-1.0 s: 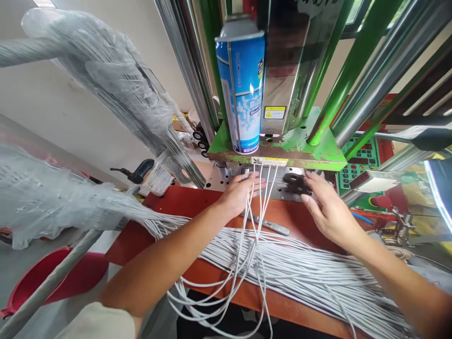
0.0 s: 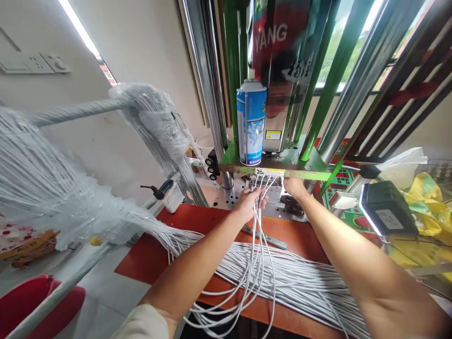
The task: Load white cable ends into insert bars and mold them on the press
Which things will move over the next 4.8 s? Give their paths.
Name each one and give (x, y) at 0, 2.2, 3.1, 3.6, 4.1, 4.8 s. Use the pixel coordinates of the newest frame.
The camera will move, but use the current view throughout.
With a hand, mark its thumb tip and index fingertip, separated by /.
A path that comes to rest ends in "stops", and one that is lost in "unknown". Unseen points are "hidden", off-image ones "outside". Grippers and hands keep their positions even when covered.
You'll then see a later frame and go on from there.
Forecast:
metal insert bar: (267, 238) (267, 238) (282, 206) (274, 208) (273, 208) (277, 208)
metal insert bar: (272, 176) (270, 219) (270, 219) (270, 219) (270, 219) hidden
bunch of white cables: (260, 196) (172, 254) stops
bunch of white cables: (251, 245) outside (258, 248) (262, 246) stops
left hand: (264, 186)/(265, 190) outside (278, 218)/(279, 227) (281, 224)/(280, 233) (281, 225)/(278, 239) (275, 218)/(274, 229)

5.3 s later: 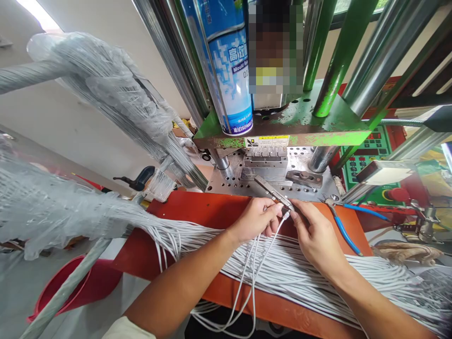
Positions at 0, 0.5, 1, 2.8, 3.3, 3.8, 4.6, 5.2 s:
metal insert bar: (275, 194) (275, 195) (272, 195) (280, 197) (279, 193) (281, 193) (273, 197) (281, 172)
bunch of white cables: (266, 235) (267, 228) (266, 228) (274, 225) (267, 224) (271, 223) (266, 227) (277, 198)
left hand: (283, 204)/(279, 215) (271, 203)/(265, 212) (275, 195)/(273, 208) (353, 266)/(335, 267) (264, 199)/(260, 201) (267, 197)/(266, 205) (265, 197)/(266, 207) (302, 261)/(286, 219)
right hand: (293, 213)/(287, 202) (293, 212)/(288, 204) (294, 216)/(286, 204) (299, 212)/(289, 203) (300, 213)/(291, 202) (301, 213)/(293, 202) (295, 217)/(287, 205) (299, 179)/(295, 179)

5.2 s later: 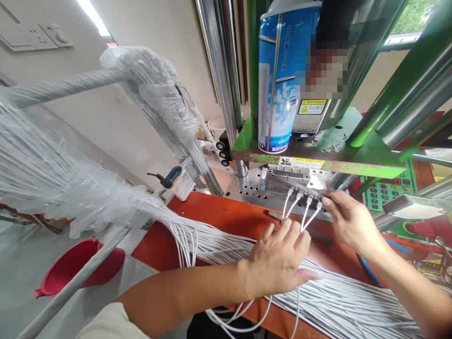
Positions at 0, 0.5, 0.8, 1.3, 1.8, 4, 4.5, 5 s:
bunch of white cables: (298, 215) (290, 192) (288, 199) (281, 200) stops
left hand: (323, 282)/(306, 236) (299, 196)/(297, 204) (293, 184)/(297, 181) (280, 182)/(276, 174) (276, 174)/(276, 174) unknown

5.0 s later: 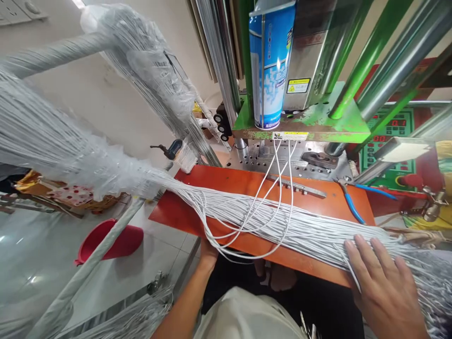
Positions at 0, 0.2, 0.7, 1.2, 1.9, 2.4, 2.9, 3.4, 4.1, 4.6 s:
bunch of white cables: (210, 240) (229, 261) (255, 288) outside (344, 225) (309, 187) (289, 169) (283, 163) (287, 168) (285, 171)
blue-handled cutting pliers: (355, 193) (355, 193) (355, 193) (355, 193) (355, 193) (347, 193) (338, 183) (324, 166) (306, 179) (304, 181)
left hand: (219, 228)/(215, 221) (248, 264)/(247, 256) (235, 266)/(237, 270) outside/(363, 308) (356, 216)/(348, 228) (319, 184)/(315, 186) (297, 168)/(298, 168) (289, 161)/(288, 163) (291, 166)/(295, 173) (289, 167)/(293, 179)
right hand: (352, 275)/(347, 245) (365, 300)/(370, 252) (306, 331)/(301, 335) outside (367, 187)/(345, 190) (335, 198)/(356, 198) unknown

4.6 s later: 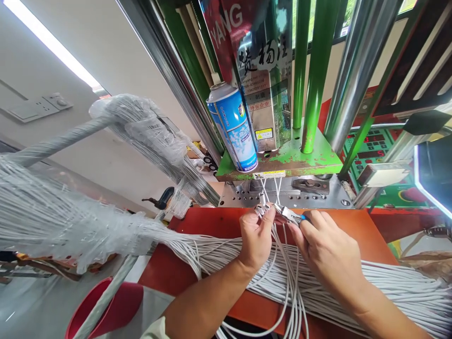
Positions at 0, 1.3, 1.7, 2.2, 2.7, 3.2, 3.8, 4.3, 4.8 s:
bunch of white cables: (268, 215) (269, 214) (280, 221) (298, 241) (307, 257) (305, 288) (317, 314) (317, 316) (314, 313)
blue-handled cutting pliers: (295, 218) (295, 221) (313, 233) (328, 265) (346, 304) (355, 314) (355, 317) (353, 310) (357, 315)
left hand: (274, 207)/(282, 218) (276, 205)/(280, 213) (288, 213)/(292, 219) (318, 245)/(313, 248) (328, 268)/(322, 275) (323, 291)/(321, 282) (312, 313)/(323, 300) (315, 321)/(326, 309) (313, 314)/(325, 302)
right hand: (291, 225)/(305, 239) (295, 229)/(309, 245) (313, 247)/(327, 259) (334, 275)/(353, 304) (358, 304)/outside outside (366, 338)/outside (366, 326)/outside (372, 338)/outside

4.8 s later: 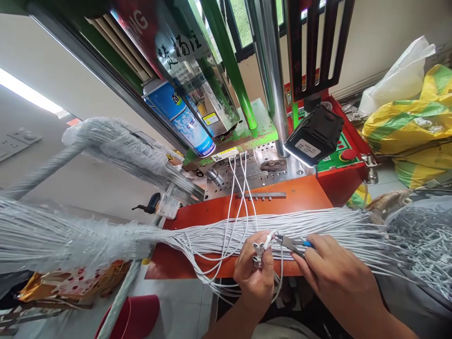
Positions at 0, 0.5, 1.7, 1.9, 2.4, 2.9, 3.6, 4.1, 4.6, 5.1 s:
bunch of white cables: (265, 249) (267, 251) (272, 253) (272, 252) (265, 252) (264, 246) (258, 238) (262, 240) (264, 238) (272, 235)
blue-handled cutting pliers: (297, 245) (295, 247) (298, 243) (298, 243) (299, 248) (297, 243) (288, 256) (296, 245) (292, 256) (299, 246)
left hand: (266, 251)/(269, 239) (267, 253)/(271, 242) (269, 259)/(275, 244) (268, 258)/(275, 245) (268, 252)/(273, 242) (269, 242)/(275, 239) (268, 236)/(267, 243) (267, 233)/(268, 243) (278, 240)/(274, 245) (279, 229)/(281, 244)
right hand: (299, 253)/(310, 266) (297, 253)/(306, 265) (303, 250)/(308, 258) (303, 250)/(309, 260) (305, 254)/(316, 266) (299, 254)/(305, 256) (290, 255)/(304, 298) (294, 256)/(307, 262) (294, 264)/(311, 298) (302, 259)/(317, 276)

